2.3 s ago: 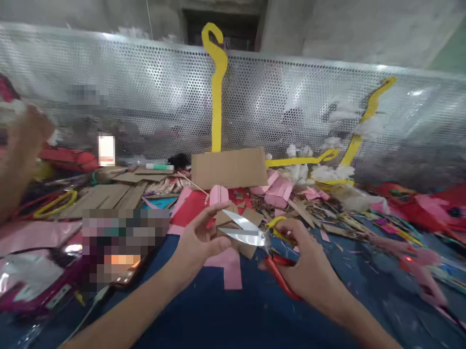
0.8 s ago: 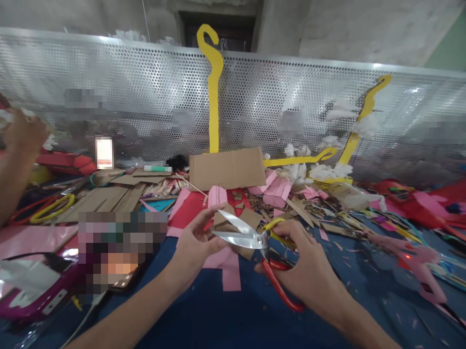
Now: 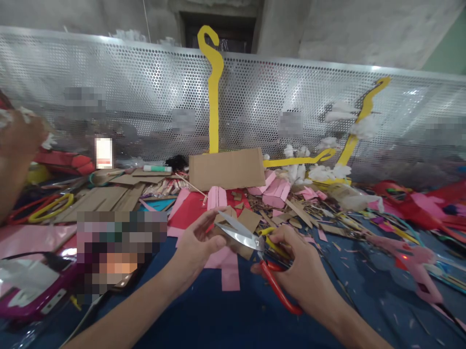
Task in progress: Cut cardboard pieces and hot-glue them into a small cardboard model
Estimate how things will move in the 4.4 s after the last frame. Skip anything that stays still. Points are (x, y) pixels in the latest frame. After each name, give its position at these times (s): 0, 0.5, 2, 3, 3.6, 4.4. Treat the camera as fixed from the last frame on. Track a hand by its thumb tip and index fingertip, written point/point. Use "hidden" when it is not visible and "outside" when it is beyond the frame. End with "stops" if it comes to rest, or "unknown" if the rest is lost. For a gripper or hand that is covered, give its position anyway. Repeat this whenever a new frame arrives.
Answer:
scissors with red and yellow handles: (259, 244) (261, 243) (258, 233) stops
small cardboard hexagon: (223, 224) (222, 224) (243, 250) (248, 250) (248, 248) (246, 254)
left hand: (227, 240)/(225, 211) (228, 240)/(225, 208) (242, 250)/(240, 231) (237, 242)/(245, 231) (237, 242)/(246, 231) (243, 255)/(242, 229)
right hand: (255, 262)/(272, 249) (260, 260)/(276, 247) (249, 261)/(244, 236) (252, 262)/(251, 236) (252, 263)/(251, 236) (256, 268)/(254, 250)

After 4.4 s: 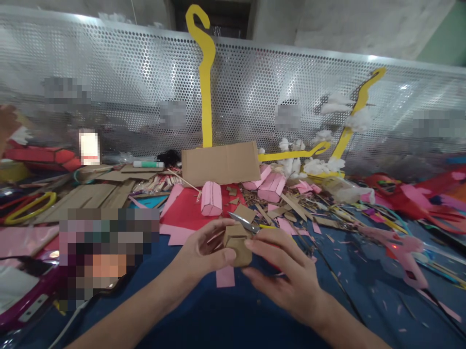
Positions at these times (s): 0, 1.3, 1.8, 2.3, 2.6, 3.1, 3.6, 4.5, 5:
small cardboard hexagon: (240, 251) (264, 229) (236, 260) (242, 252) (246, 250) stops
folded cardboard tube: (232, 237) (230, 261) (228, 256) (225, 259) (228, 248) (232, 250) stops
left hand: (236, 252)/(236, 224) (231, 236)/(237, 230) (234, 234)/(240, 231) (246, 284)/(245, 226) (236, 258)/(244, 232) (235, 262)/(247, 231) (233, 259)/(245, 229) (235, 259)/(245, 236) (237, 262)/(245, 239)
right hand: (250, 264)/(247, 247) (269, 226)/(268, 226) (240, 259)/(241, 251) (244, 247)/(248, 244) (251, 247)/(253, 240) (251, 249)/(254, 246) stops

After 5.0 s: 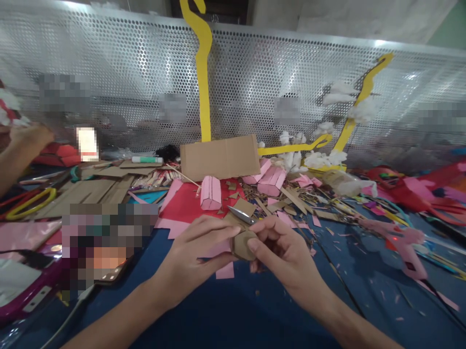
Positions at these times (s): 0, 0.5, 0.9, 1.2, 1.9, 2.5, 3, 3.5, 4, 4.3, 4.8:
small cardboard hexagon: (245, 245) (256, 230) (248, 237) (244, 241) (245, 241) (243, 245) (244, 245) (242, 244) (243, 245) (244, 244) (256, 231)
left hand: (235, 254)/(242, 232) (231, 246)/(234, 223) (234, 249)/(235, 224) (237, 257)/(237, 234) (238, 257)/(238, 232) (239, 258)/(240, 232) (237, 258)/(241, 232) (236, 260)/(240, 231) (235, 258)/(240, 233) (236, 259)/(236, 234) (225, 244)/(228, 215)
right hand: (248, 239)/(252, 237) (257, 231)/(259, 234) (252, 235)/(253, 224) (249, 237)/(258, 249) (251, 238)/(263, 259) (249, 242)/(259, 262) (250, 243)/(261, 265) (247, 243)/(258, 270) (247, 243)/(259, 269) (248, 241)/(257, 267) (257, 230)/(260, 247)

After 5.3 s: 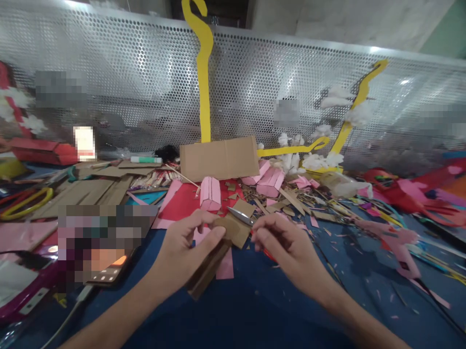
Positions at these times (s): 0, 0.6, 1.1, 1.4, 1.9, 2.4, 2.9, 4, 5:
scissors with red and yellow handles: (252, 223) (254, 223) (262, 214) (253, 224) (249, 228) (249, 231) (250, 232) stops
small cardboard hexagon: (219, 226) (212, 219) (210, 218) (212, 219) (209, 222) (209, 222) (208, 222) (206, 224) (205, 225)
left hand: (221, 228)/(225, 231) (218, 216)/(218, 211) (214, 214)/(215, 220) (214, 220)/(220, 218) (219, 225)/(220, 225) (219, 226)/(222, 225) (220, 225)/(222, 226) (218, 227)/(223, 223) (214, 226)/(223, 224)
right hand: (258, 233)/(256, 236) (279, 240)/(271, 233) (265, 230)/(270, 214) (261, 237)/(262, 216) (256, 243)/(259, 220) (259, 242)/(257, 226) (255, 245)/(259, 230) (257, 241)/(262, 238) (262, 240)/(263, 241)

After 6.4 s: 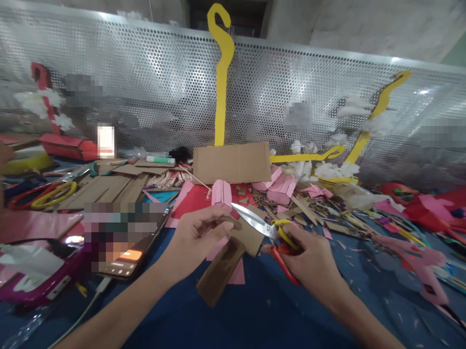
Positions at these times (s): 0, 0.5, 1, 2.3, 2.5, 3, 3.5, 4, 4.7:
scissors with red and yellow handles: (271, 231) (275, 226) (264, 237) (274, 224) (266, 225) stops
small cardboard hexagon: (228, 224) (228, 223) (227, 225) (226, 221) (221, 217) (247, 244) (272, 225) (264, 241) (259, 243)
folded cardboard tube: (220, 273) (220, 273) (220, 273) (220, 273) (220, 273) (220, 273) (237, 248) (236, 244) (241, 231)
left hand: (233, 225)/(235, 223) (231, 220)/(233, 223) (230, 232)/(237, 228) (228, 221)/(233, 223) (225, 215)/(230, 213) (242, 248)/(247, 243) (226, 267)/(239, 238) (236, 256)/(242, 234) (241, 239)/(240, 218)
right hand: (271, 242)/(285, 250) (265, 241)/(282, 240) (264, 252)/(271, 240) (271, 236)/(280, 237) (276, 237)/(274, 229) (254, 246)/(251, 245) (276, 225)/(276, 229) (270, 242)/(263, 243) (267, 240)/(267, 248)

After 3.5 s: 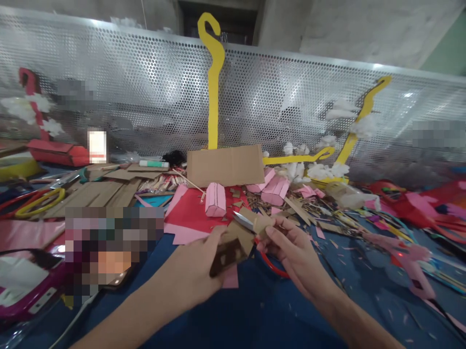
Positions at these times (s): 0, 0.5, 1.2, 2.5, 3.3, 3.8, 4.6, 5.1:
small cardboard hexagon: (264, 227) (256, 243) (251, 245) (251, 258) (254, 254) stops
folded cardboard tube: (230, 251) (229, 248) (233, 235) (240, 254) stops
left hand: (219, 271)/(232, 241) (229, 260)/(235, 237) (234, 242)/(232, 221) (244, 263)/(253, 243) (244, 265)/(246, 241) stops
right hand: (267, 226)/(268, 230) (262, 244)/(255, 246) (259, 242)/(259, 250) (257, 250)/(262, 264) (259, 245)/(265, 261) stops

